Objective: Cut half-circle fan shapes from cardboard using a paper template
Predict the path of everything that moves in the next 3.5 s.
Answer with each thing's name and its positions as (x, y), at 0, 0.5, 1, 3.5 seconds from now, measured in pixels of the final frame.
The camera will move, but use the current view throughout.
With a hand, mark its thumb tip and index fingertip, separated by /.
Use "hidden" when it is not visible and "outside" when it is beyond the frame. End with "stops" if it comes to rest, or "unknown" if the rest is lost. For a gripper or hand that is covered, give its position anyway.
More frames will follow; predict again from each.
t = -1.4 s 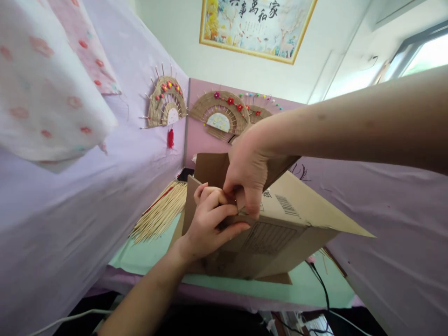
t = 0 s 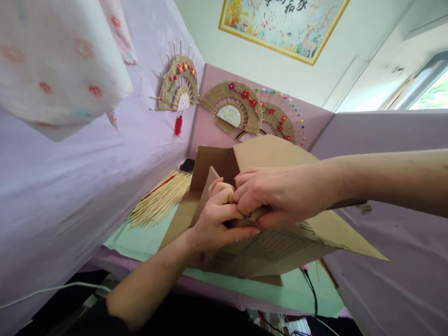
brown cardboard box: (270, 215) (261, 213) (254, 209) (264, 185)
left hand: (258, 227)/(247, 221) (255, 223)/(257, 206) (267, 228)/(259, 211) (258, 214)/(259, 208)
right hand: (260, 223)/(264, 228) (252, 218)/(251, 224) (246, 217)/(248, 221) (288, 159)/(309, 159)

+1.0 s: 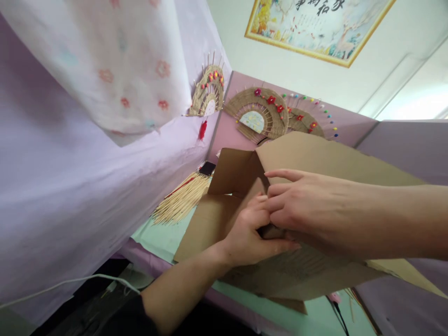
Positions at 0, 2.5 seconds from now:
brown cardboard box: (287, 224) (301, 200)
left hand: (302, 248)/(293, 227) (290, 229)/(291, 223)
right hand: (278, 232)/(280, 237) (335, 173)/(367, 176)

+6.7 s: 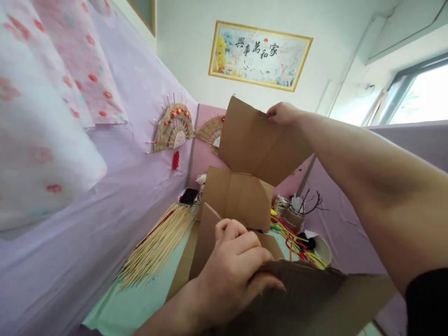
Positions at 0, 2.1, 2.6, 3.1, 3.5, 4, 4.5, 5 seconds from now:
brown cardboard box: (252, 224) (251, 287) (265, 311) (271, 261) (253, 237) (244, 237) stops
right hand: (270, 118)/(269, 114) (262, 255)/(260, 235) unknown

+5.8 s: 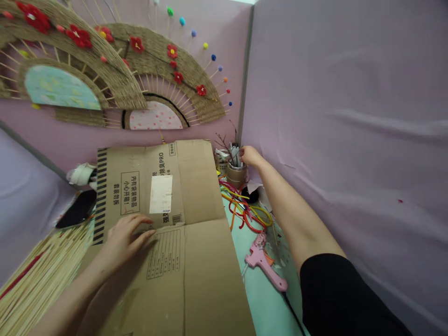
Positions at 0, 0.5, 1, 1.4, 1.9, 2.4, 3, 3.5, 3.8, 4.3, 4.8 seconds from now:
white and black utility knife: hidden hidden hidden hidden hidden hidden hidden hidden (239, 145) (168, 333) outside
left hand: (154, 230)/(151, 225) (155, 234)/(152, 228) (130, 255)/(130, 247) (123, 256)/(124, 248) (122, 256)/(124, 247) (116, 257)/(119, 251) (112, 262)/(114, 255) (104, 272)/(107, 262) (98, 277)/(102, 265) outside/(171, 322) outside

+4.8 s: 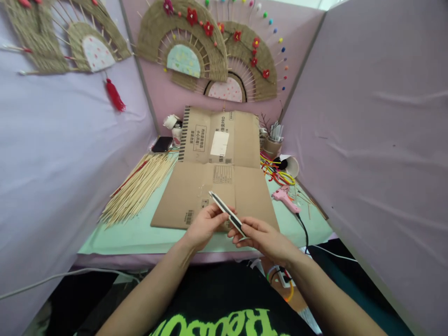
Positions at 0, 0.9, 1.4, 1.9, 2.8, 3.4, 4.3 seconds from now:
white and black utility knife: (228, 216) (250, 247) (286, 259) (281, 255) (259, 248) stops
left hand: (232, 213)/(232, 211) (261, 260)/(263, 263) (198, 207)/(196, 197) unknown
right hand: (240, 225)/(234, 230) (254, 248)/(257, 269) (293, 265)/(303, 289) (287, 259)/(297, 284) (261, 248)/(270, 266) (261, 250)/(273, 267) (260, 247)/(269, 265)

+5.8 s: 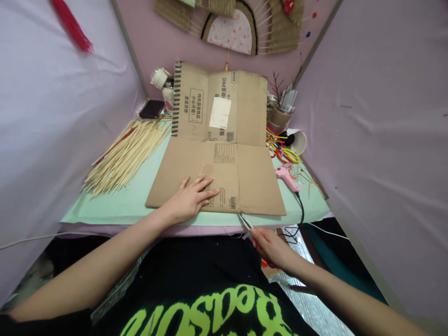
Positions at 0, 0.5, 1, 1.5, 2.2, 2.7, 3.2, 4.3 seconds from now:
white and black utility knife: (248, 225) (246, 225) (242, 222) (242, 221) (245, 220) (249, 216) (255, 215) (251, 221)
left hand: (207, 198)/(219, 191) (208, 198)/(219, 191) (207, 198)/(218, 191) (208, 198)/(219, 190) (166, 166)/(154, 148) (168, 163)/(156, 146) (171, 160)/(172, 146) (184, 168)/(172, 152)
right hand: (247, 224)/(253, 243) (247, 224)/(252, 242) (246, 224)/(250, 241) (246, 222)/(252, 239) (246, 220)/(251, 236) (250, 219)/(256, 236) (257, 216)/(265, 236) (253, 222)/(258, 239)

